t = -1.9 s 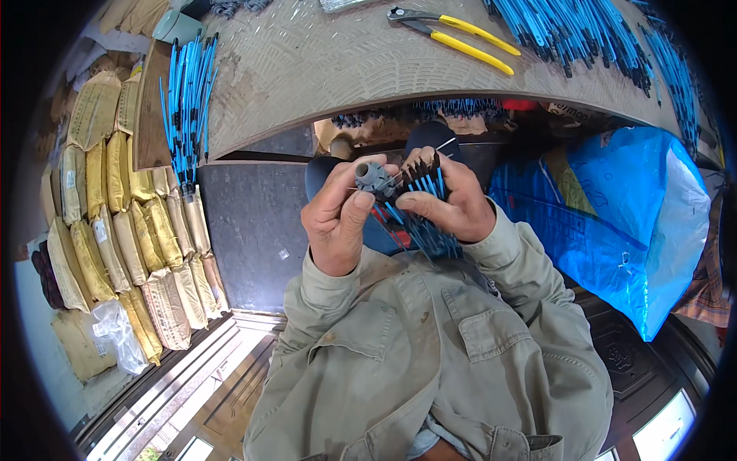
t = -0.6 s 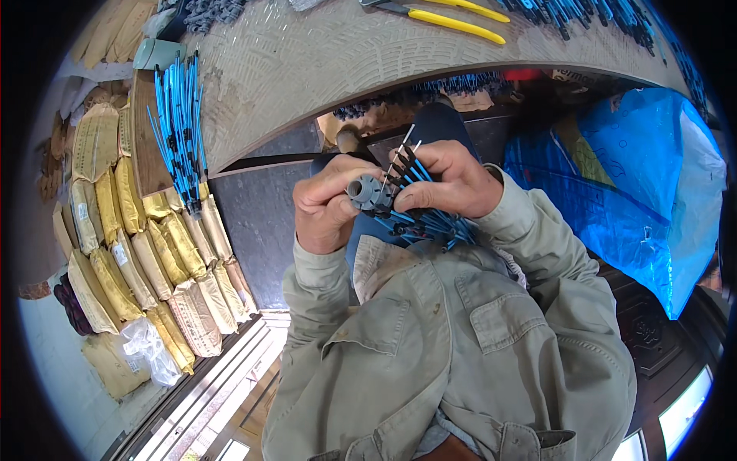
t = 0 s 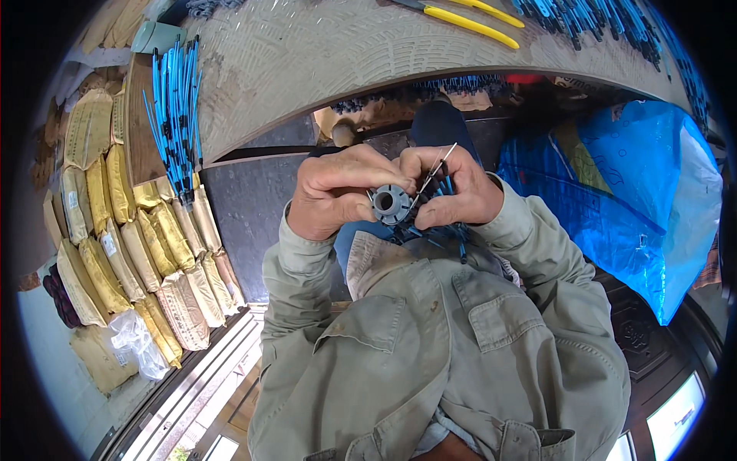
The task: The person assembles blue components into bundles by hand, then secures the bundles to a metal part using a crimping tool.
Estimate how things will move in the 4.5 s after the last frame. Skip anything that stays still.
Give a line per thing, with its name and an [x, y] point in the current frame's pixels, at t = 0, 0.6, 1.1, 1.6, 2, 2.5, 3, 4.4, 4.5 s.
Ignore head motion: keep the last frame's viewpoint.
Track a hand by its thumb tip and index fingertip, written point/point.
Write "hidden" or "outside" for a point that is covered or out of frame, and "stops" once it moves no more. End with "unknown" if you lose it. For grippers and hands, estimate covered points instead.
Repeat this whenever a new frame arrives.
bundle of blue ribs wired to a gray hub: [420, 216] [415, 226] [409, 179] [409, 196] [408, 193] [409, 199] [413, 207] [391, 225] [394, 208]
left hand: [385, 217]/[398, 187] [360, 245]/[405, 203] [396, 187]/[378, 133] [384, 193]/[358, 145] [374, 180]/[355, 143] [394, 197]/[372, 163] [399, 207]/[378, 165] [386, 209]/[377, 181] [389, 207]/[382, 178]
right hand: [413, 228]/[406, 198] [420, 247]/[395, 216] [387, 192]/[414, 174] [396, 205]/[399, 179] [400, 188]/[401, 165] [404, 226]/[411, 190] [407, 227]/[403, 186] [424, 215]/[407, 194] [426, 212]/[412, 194]

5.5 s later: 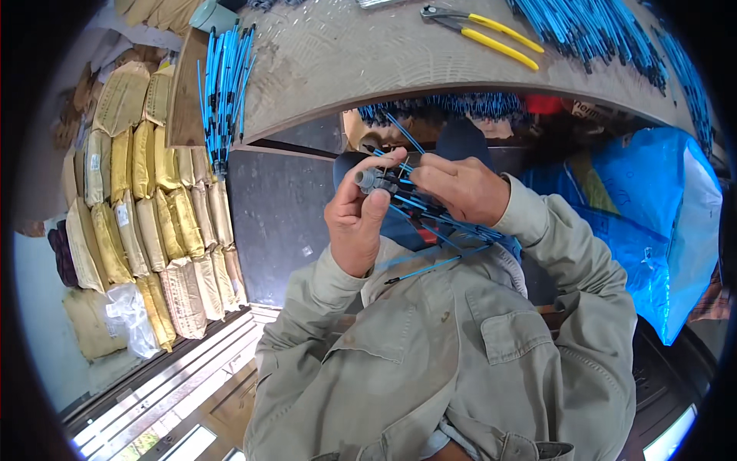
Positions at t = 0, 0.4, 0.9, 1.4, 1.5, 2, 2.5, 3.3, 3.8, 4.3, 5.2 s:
bundle of blue ribs wired to a gray hub: [417, 205] [414, 203] [421, 217] [351, 255] [335, 264] [324, 271] [337, 262] [336, 263] [344, 271] [350, 259] [330, 252]
left hand: [384, 191]/[387, 158] [392, 193]/[390, 159] [409, 215]/[390, 189] [318, 273]/[302, 244] [304, 279]/[290, 252] [306, 286]/[290, 259] [333, 274]/[310, 248] [334, 267]/[315, 247] [362, 267]/[340, 252] [367, 258]/[346, 242] [331, 240]/[301, 234]
right hand: [438, 193]/[416, 180] [437, 205]/[420, 194] [444, 222]/[437, 205] [344, 245]/[347, 233] [329, 255]/[332, 245] [323, 262]/[315, 244] [345, 258]/[343, 241] [351, 260]/[353, 247] [364, 261]/[366, 249] [370, 250]/[370, 237] [389, 185]/[388, 176]

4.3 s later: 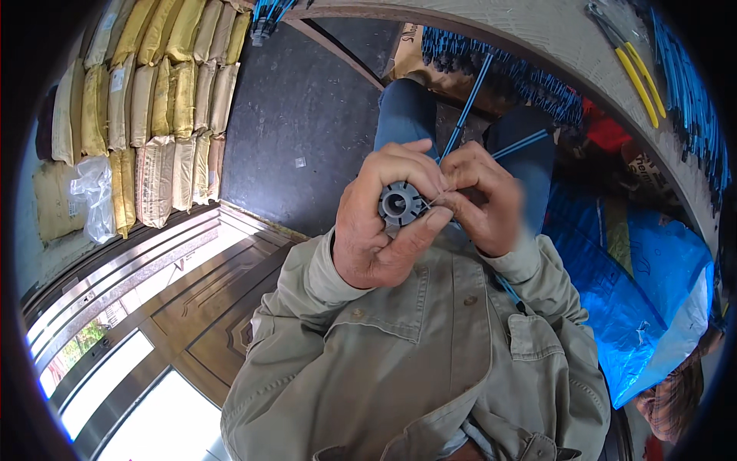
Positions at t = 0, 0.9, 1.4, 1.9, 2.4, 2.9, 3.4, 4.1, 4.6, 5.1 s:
bundle of blue ribs wired to a gray hub: [411, 206] [403, 190] [398, 184] [408, 177] [403, 171] [414, 178] [387, 167] [389, 178] [405, 229] [408, 228]
yellow-handled pliers: [630, 66] [630, 66] [637, 65] [522, 180] [540, 176] [533, 191] [521, 162] [502, 166] [503, 261] [505, 265]
left hand: [444, 216]/[434, 187] [405, 173]/[377, 150] [433, 178]/[411, 157] [433, 177]/[416, 149] [433, 172]/[413, 143] [427, 184]/[415, 150] [415, 172]/[402, 139] [421, 186]/[398, 146] [430, 293]/[458, 205] [418, 300]/[465, 217]
right hand: [431, 203]/[439, 189] [487, 141]/[491, 131] [639, 72]/[638, 78] [554, 187]/[529, 147] [572, 183]/[551, 135] [565, 197]/[556, 161] [522, 122]/[523, 106] [516, 169]/[528, 146] [514, 291]/[506, 259] [533, 331]/[500, 278]

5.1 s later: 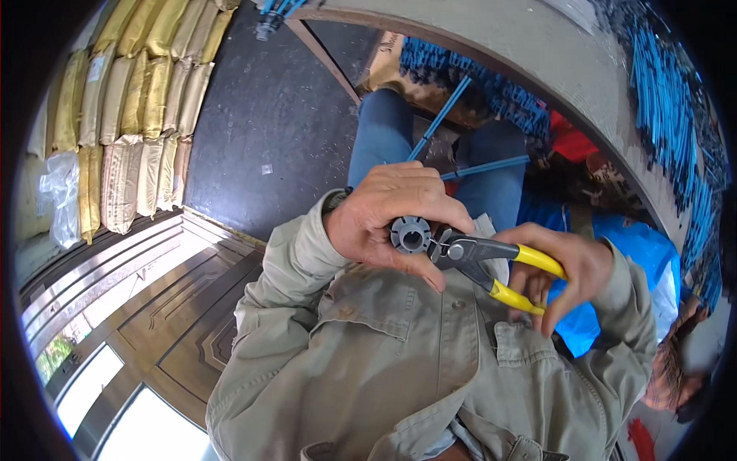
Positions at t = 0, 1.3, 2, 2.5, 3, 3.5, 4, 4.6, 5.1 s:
bundle of blue ribs wired to a gray hub: [412, 233] [418, 218] [406, 189] [377, 204] [373, 202] [370, 194] [381, 213] [378, 203] [369, 185]
yellow-handled pliers: [495, 265] [493, 219] [486, 185] [448, 148] [489, 174] [482, 180] [470, 139] [465, 148] [494, 160]
left hand: [422, 301]/[466, 222] [450, 278]/[470, 200] [457, 240]/[453, 150] [428, 207]/[406, 161] [417, 203]/[406, 187] [414, 204]/[401, 187] [418, 215]/[413, 196] [415, 210]/[408, 187] [414, 193]/[403, 170]
right hand: [525, 321]/[491, 277] [519, 239]/[507, 200] [506, 195]/[517, 179] [429, 182]/[427, 169] [481, 138]/[500, 129] [465, 150]/[490, 133] [433, 199]/[427, 180] [440, 194]/[438, 181] [470, 126]/[489, 120]

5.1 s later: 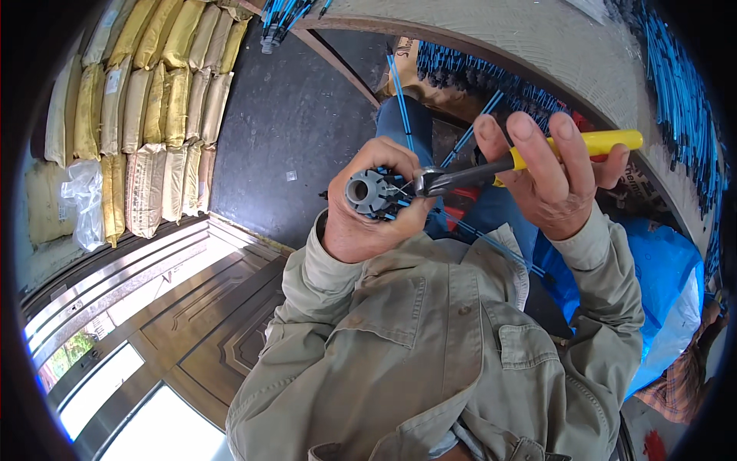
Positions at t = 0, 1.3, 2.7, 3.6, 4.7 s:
bundle of blue ribs wired to a gray hub: [379, 194] [391, 242] [398, 211] [389, 195] [389, 206]
yellow-handled pliers: [507, 165] [468, 263] [496, 213] [473, 198] [463, 219]
left hand: [426, 201]/[413, 177] [410, 318]/[436, 226] [439, 271]/[445, 183] [447, 240]/[433, 168] [418, 264]/[425, 182]
right hand: [481, 129]/[497, 122] [509, 298]/[489, 286] [548, 229]/[523, 192] [490, 219]/[514, 196] [482, 228]/[492, 217]

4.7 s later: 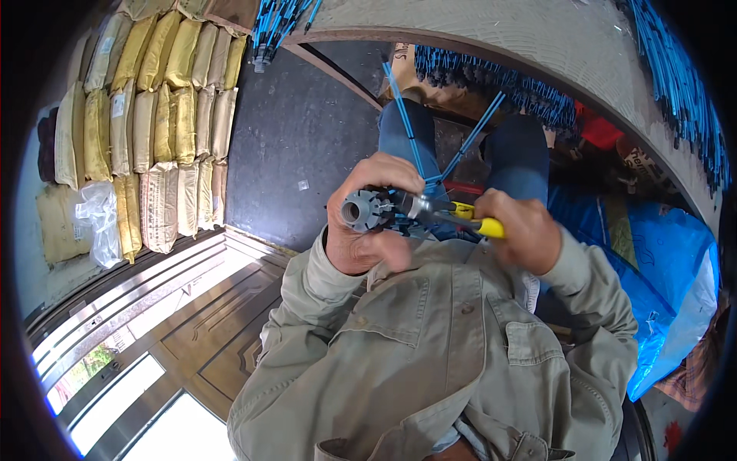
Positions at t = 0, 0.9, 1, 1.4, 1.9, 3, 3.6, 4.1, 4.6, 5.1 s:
bundle of blue ribs wired to a gray hub: [380, 210] [420, 223] [425, 225] [349, 182] [387, 214] [435, 213] [438, 259] [436, 265] [435, 250] [438, 222]
yellow-handled pliers: [458, 217] [536, 216] [535, 218] [557, 41] [565, 34] stops
left hand: [411, 263]/[413, 183] [441, 279]/[452, 207] [444, 277]/[454, 204] [303, 193]/[335, 123] [267, 174]/[287, 152] [418, 209]/[422, 189] [433, 246]/[424, 247] [431, 245]/[424, 247] [428, 258]/[422, 247] [430, 243]/[439, 216]
right hand: [480, 224]/[488, 212] [575, 245]/[581, 214] [574, 244]/[579, 211] [577, 84]/[582, 68] [466, 179]/[455, 102] [428, 211]/[431, 197] [436, 254]/[452, 240] [446, 253]/[458, 247] [449, 228]/[458, 224] [444, 221]/[442, 161]

